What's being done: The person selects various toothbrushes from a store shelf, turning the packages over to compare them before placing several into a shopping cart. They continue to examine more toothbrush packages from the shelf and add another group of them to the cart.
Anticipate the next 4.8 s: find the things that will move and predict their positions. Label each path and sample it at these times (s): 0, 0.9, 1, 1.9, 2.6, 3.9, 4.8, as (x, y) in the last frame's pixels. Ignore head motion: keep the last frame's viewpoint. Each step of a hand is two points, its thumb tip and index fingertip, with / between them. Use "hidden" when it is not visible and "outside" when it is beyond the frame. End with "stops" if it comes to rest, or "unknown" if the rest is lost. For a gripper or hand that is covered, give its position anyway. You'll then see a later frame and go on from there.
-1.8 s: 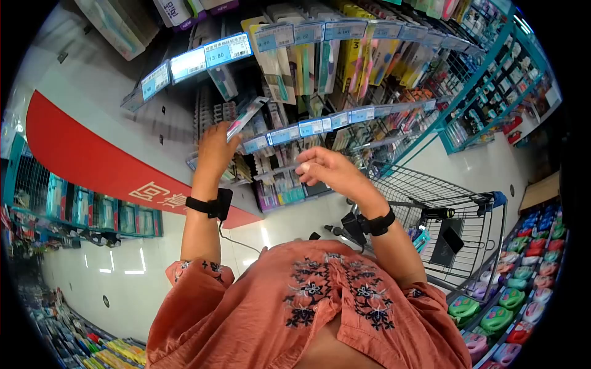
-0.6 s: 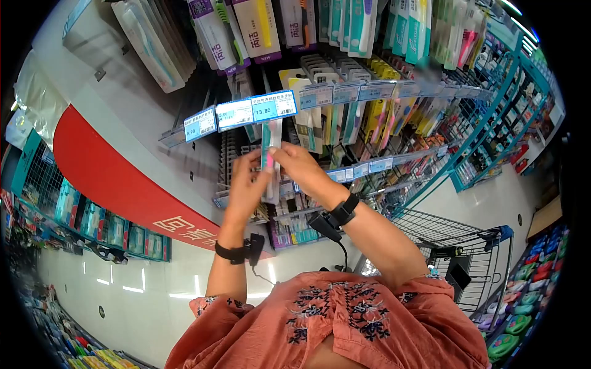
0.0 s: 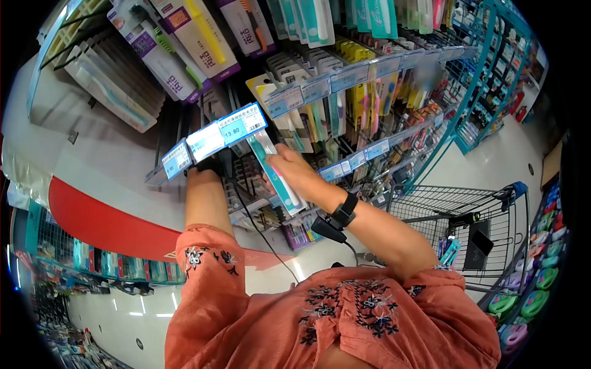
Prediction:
bunch of teal and white toothbrush packs: (277, 173) (262, 155) (263, 156) (246, 152) (264, 177) (242, 161) (243, 189)
left hand: (216, 128)/(212, 119) (216, 117)/(214, 110) (216, 117)/(214, 110) (216, 124)/(216, 117) (223, 123)/(225, 116) (205, 131)/(221, 121) (208, 150)/(225, 141)
right hand: (267, 158)/(264, 157) (247, 166)/(263, 150) (250, 168)/(264, 152) (236, 167)/(255, 134) (241, 173)/(253, 144) (224, 164)/(235, 130) (231, 196)/(236, 148)

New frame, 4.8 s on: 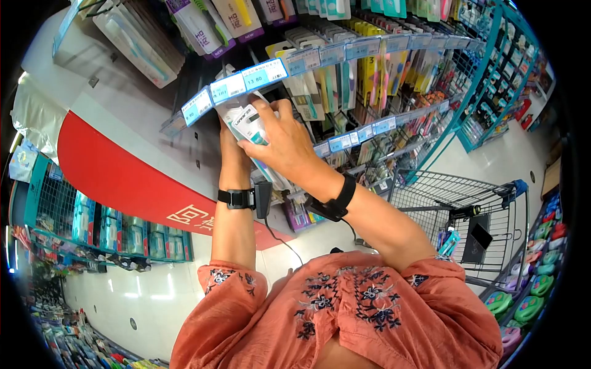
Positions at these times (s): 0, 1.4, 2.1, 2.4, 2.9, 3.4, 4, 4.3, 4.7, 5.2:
bunch of teal and white toothbrush packs: (257, 143) (406, 190) (449, 210) (447, 218) (443, 215) (440, 220) (443, 219) (442, 217) (439, 220) (439, 222)
left hand: (225, 106)/(242, 99) (387, 151)/(395, 150) (452, 199)/(448, 200) (447, 211)/(444, 214) (446, 212)/(440, 212) (440, 216)/(431, 208) (434, 227)/(429, 215) (433, 226)/(429, 211) (430, 228)/(425, 215) (440, 224)/(434, 216)
right hand: (245, 146)/(255, 100) (405, 184)/(416, 160) (460, 201)/(452, 203) (457, 211)/(448, 222) (451, 213)/(441, 216) (447, 216)/(440, 225) (444, 219)/(440, 224) (442, 217)/(436, 223) (437, 223)/(434, 234) (439, 225)/(434, 232)

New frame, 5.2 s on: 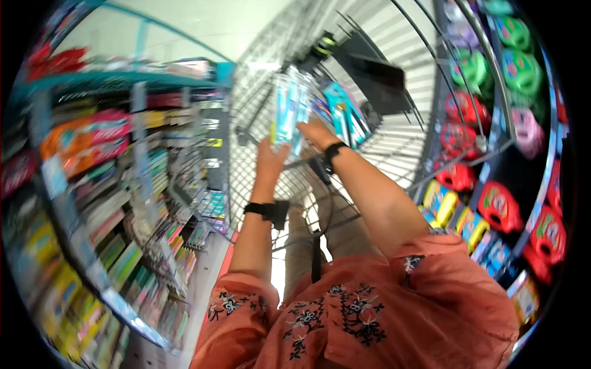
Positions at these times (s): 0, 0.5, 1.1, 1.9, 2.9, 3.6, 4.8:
white pack with a turquoise toothbrush: hidden hidden (117, 360) (117, 360) outside outside outside
left hand: (289, 145)/(273, 136) (197, 316)/(180, 286) outside (120, 361)/(115, 354) outside outside outside
right hand: (296, 123)/(302, 130) (199, 240)/(203, 237) (174, 358)/(175, 346) (179, 360)/(179, 349) outside outside outside

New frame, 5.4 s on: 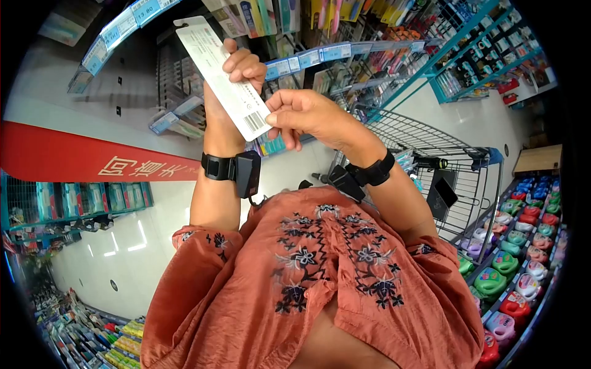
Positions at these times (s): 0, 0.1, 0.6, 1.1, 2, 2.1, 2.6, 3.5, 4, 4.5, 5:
white pack with a turquoise toothbrush: (224, 79) (223, 80) (220, 83) (226, 77) (279, 67) (281, 70) (280, 77) (315, 81) (329, 85) stops
white pack with a purple toothbrush: hidden hidden hidden hidden (219, 3) (215, 10) (218, 46) (294, 67) (301, 62) (301, 68) (301, 75)
left hand: (220, 51)/(228, 44) (217, 50)/(227, 43) (212, 52)/(228, 41) (220, 53)/(228, 57) (205, 1)/outside (196, 4)/(198, 5) (189, 26)/(197, 23) (268, 5)/outside outside outside outside
right hand: (270, 118)/(266, 119) (269, 120)/(265, 119) (266, 123)/(263, 120) (262, 115)/(254, 106) (287, 96)/(278, 81) (289, 96)/(280, 82) (293, 88)/(275, 84) (328, 91)/(311, 84) (338, 93)/(323, 85) (335, 92)/(320, 85) (334, 93)/(317, 87)

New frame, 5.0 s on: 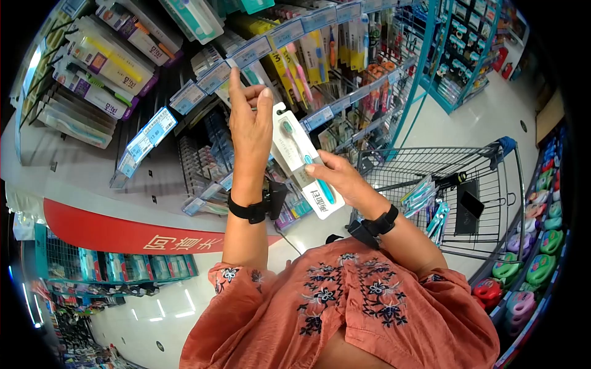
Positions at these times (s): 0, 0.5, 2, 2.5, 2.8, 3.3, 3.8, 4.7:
white pack with a turquoise toothbrush: (306, 162) (308, 162) (303, 162) (301, 162) (302, 162) (309, 160) (312, 161) (324, 160)
white pack with a purple toothbrush: (282, 158) (283, 154) (280, 157) (279, 159) (279, 158) (288, 157) (292, 160) (302, 162)
twin pack of yellow and green toothbrushes: (239, 97) (239, 97) (239, 97) (239, 97) (239, 97) (239, 97) (237, 97) (237, 144)
left hand: (266, 91)/(236, 72) (267, 88)/(236, 71) (221, 87)/(231, 83) (219, 86)/(231, 85) (220, 86)/(230, 84) (245, 98)/(215, 101) (247, 101)/(227, 106) (227, 148)/(235, 145)
right hand: (310, 166)/(300, 163) (314, 167)/(302, 160) (311, 166)/(299, 162) (309, 167)/(298, 163) (309, 167)/(299, 163) (317, 164)/(308, 164) (319, 165)/(310, 164) (336, 165)/(324, 160)

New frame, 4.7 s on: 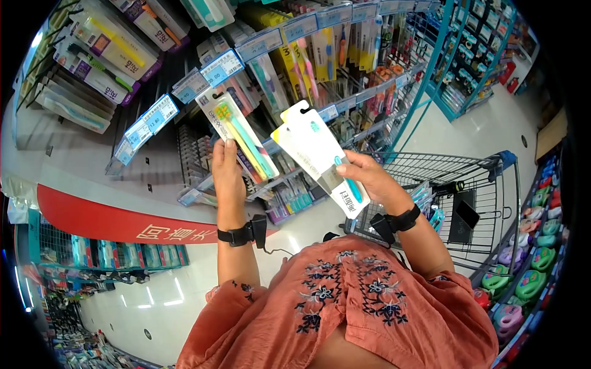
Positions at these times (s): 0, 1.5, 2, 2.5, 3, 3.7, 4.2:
white pack with a turquoise toothbrush: (327, 160) (329, 162) (335, 162) (337, 164) (342, 160) stops
white pack with a purple toothbrush: (305, 161) (307, 159) (311, 152) (313, 153) (320, 147) (326, 142) (330, 141)
twin pack of yellow and green toothbrushes: (239, 137) (252, 142) (266, 160) (272, 160) (283, 158) (312, 151) (315, 152)
left hand: (228, 140)/(237, 138) (255, 143)/(268, 143) (264, 150)/(273, 154) (267, 152)/(278, 157) (269, 149)/(283, 157) (271, 124)/(279, 123) (228, 75)/(244, 73)
right hand: (339, 166)/(327, 160) (339, 170)/(328, 160) (340, 169)/(334, 149) (343, 171)/(334, 153) (348, 169)/(340, 152) (347, 164)/(334, 147) (351, 165)/(339, 149)

